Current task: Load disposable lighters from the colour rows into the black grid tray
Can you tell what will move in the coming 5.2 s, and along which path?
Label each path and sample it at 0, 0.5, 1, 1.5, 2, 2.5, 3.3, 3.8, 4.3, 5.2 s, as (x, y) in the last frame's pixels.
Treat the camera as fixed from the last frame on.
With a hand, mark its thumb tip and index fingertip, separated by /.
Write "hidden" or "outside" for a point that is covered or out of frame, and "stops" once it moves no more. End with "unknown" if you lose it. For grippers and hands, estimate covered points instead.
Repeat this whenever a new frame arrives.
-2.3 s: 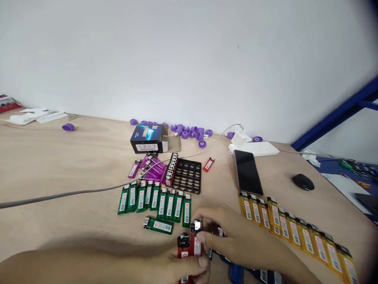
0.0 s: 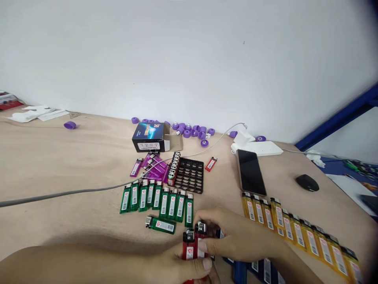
red lighter: (201, 242) (216, 176) (181, 152) (180, 154) (179, 154) hidden hidden hidden hidden hidden
red lighter: (189, 254) (170, 192) (168, 162) (168, 164) (168, 164) (159, 153) (185, 147) (181, 151) (181, 152) hidden
left hand: (211, 262)/outside (192, 180)/(196, 190) (165, 165)/(182, 152) (164, 166)/(180, 154) (163, 168)/(178, 158) (175, 158)/(171, 164) (184, 177)/(186, 150) (183, 176)/(186, 154) (182, 178)/(185, 155) (171, 181)/(185, 152)
right hand: (200, 249)/(201, 245) (216, 166)/(218, 174) (179, 148)/(180, 144) (176, 155)/(177, 150) (174, 158)/(174, 151) (178, 148)/(176, 148) (184, 142)/(185, 140) (177, 151)/(178, 147) (178, 156)/(179, 150) (204, 162)/(206, 155)

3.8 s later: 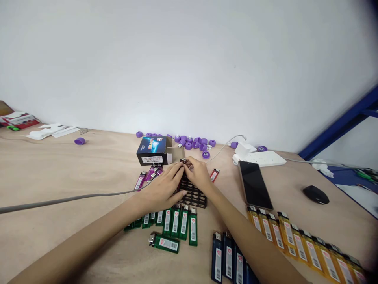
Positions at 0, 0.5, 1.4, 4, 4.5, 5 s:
left hand: (186, 190)/(188, 167) (184, 192)/(187, 168) (174, 195)/(187, 166) unknown
right hand: (180, 164)/(181, 160) (180, 169)/(181, 163) (207, 175)/(208, 167) (198, 231)/(197, 223) (200, 242)/(194, 218) (204, 221)/(207, 218)

